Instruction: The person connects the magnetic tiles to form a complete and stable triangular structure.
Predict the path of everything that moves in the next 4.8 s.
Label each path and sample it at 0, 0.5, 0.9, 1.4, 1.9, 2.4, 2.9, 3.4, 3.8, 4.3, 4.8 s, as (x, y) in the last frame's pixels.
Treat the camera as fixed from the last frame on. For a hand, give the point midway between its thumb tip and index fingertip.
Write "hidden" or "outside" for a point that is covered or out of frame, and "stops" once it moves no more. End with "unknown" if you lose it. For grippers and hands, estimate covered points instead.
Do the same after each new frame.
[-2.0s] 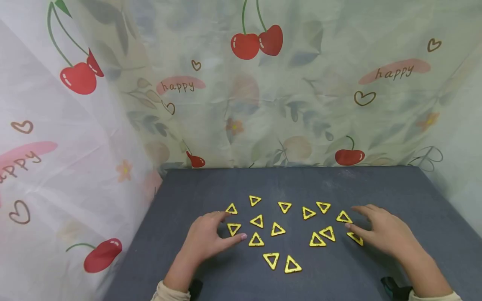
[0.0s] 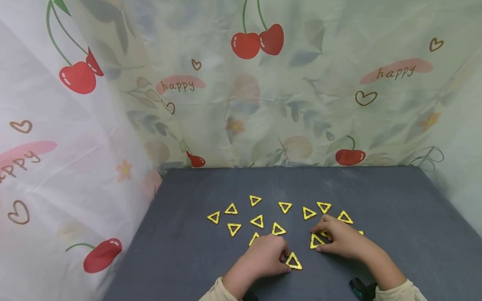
yellow and red triangular magnetic tile: (316, 242) (315, 248) (312, 252) (309, 252) (304, 253) stops
left hand: (285, 262) (284, 257) (284, 254) (285, 254) (284, 254) (284, 255) (286, 255) (277, 248) (264, 249) (272, 258) (272, 250)
right hand: (308, 238) (307, 246) (305, 249) (305, 251) (303, 252) (302, 250) (299, 248) stops

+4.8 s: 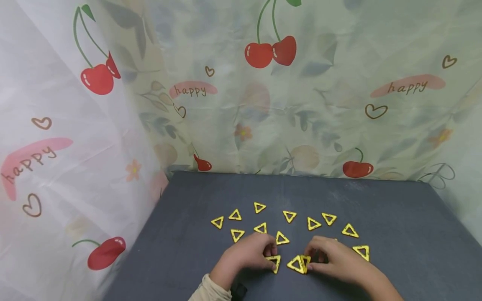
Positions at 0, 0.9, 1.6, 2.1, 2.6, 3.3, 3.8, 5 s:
yellow and red triangular magnetic tile: (305, 262) (305, 261) (300, 259) (297, 259) (296, 257) (294, 256) (295, 256) (295, 262)
yellow and red triangular magnetic tile: (273, 263) (278, 248) (287, 253) (290, 256) (290, 257) (288, 257) (290, 255) (295, 255)
yellow and red triangular magnetic tile: hidden hidden hidden hidden hidden (255, 244) (255, 246) (269, 259)
left hand: (274, 259) (275, 248) (282, 251) (284, 254) (284, 255) (258, 241) (256, 243) (266, 256)
right hand: (302, 258) (302, 257) (297, 254) (294, 254) (291, 255) (288, 252) (290, 253) (293, 255)

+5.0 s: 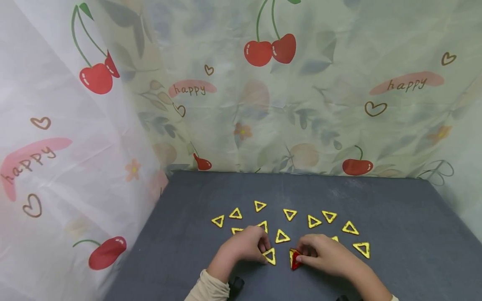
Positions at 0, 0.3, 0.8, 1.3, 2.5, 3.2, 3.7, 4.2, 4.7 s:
yellow and red triangular magnetic tile: (270, 257) (275, 258) (281, 259) (281, 258) (287, 258) stops
left hand: (267, 254) (272, 256) (276, 257) (275, 253) (289, 250) (291, 249) (291, 249) (283, 244) (267, 230)
right hand: (294, 253) (291, 253) (290, 253) (291, 254) (291, 251) (290, 252) (289, 253) (288, 253) (290, 240)

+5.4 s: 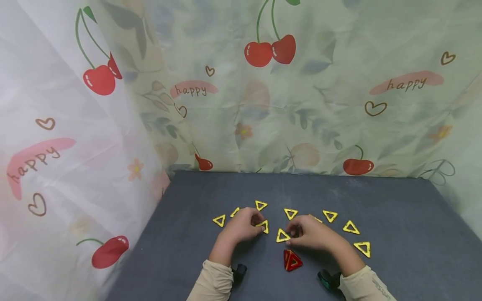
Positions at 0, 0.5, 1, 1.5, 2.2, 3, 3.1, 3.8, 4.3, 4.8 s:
yellow and red triangular magnetic tile: (263, 227) (262, 226) (264, 230) (266, 232) (271, 234) (271, 235) (272, 235) stops
yellow and red triangular magnetic tile: (238, 233) (238, 233) (238, 233) (238, 233) (238, 233) (238, 233) (238, 233) (239, 232) (248, 227) (259, 229)
left hand: (263, 223) (262, 225) (263, 229) (264, 230) (269, 233) (256, 223) (250, 222) (236, 228) (245, 224) (257, 224)

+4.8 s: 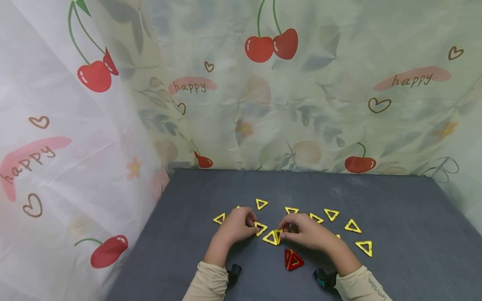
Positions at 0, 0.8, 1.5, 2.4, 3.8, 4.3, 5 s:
yellow and red triangular magnetic tile: (260, 228) (267, 231) (269, 235) (268, 235) (276, 235) stops
yellow and red triangular magnetic tile: (220, 219) (220, 219) (220, 219) hidden (244, 228) (260, 237) (267, 238)
left hand: (258, 223) (264, 225) (268, 230) (238, 213) (243, 228) (257, 236) (264, 235)

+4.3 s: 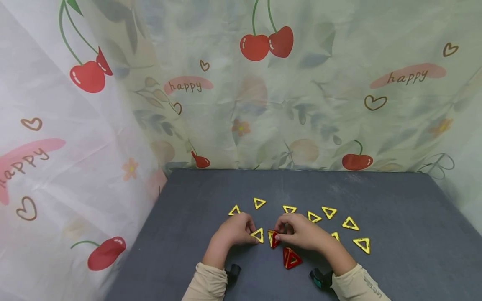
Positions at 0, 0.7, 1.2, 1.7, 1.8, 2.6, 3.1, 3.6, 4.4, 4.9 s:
yellow and red triangular magnetic tile: (258, 236) (265, 237) (269, 237) stops
yellow triangular magnetic tile: (259, 202) (259, 202) (259, 202) (259, 202) (259, 202) (259, 202) (260, 203) (260, 203) (268, 218) (270, 218)
yellow triangular magnetic tile: (289, 210) (289, 210) (289, 210) (289, 210) (289, 210) (290, 210) (290, 210) (290, 212) (285, 214) (282, 216)
left hand: (255, 235) (262, 234) (268, 229) (262, 225) (262, 224) (260, 218) (259, 202) (259, 201) (268, 214) (269, 215)
right hand: (274, 233) (274, 232) (274, 232) (278, 227) (281, 223) (285, 207) (287, 209) (288, 211) (284, 213) (280, 215)

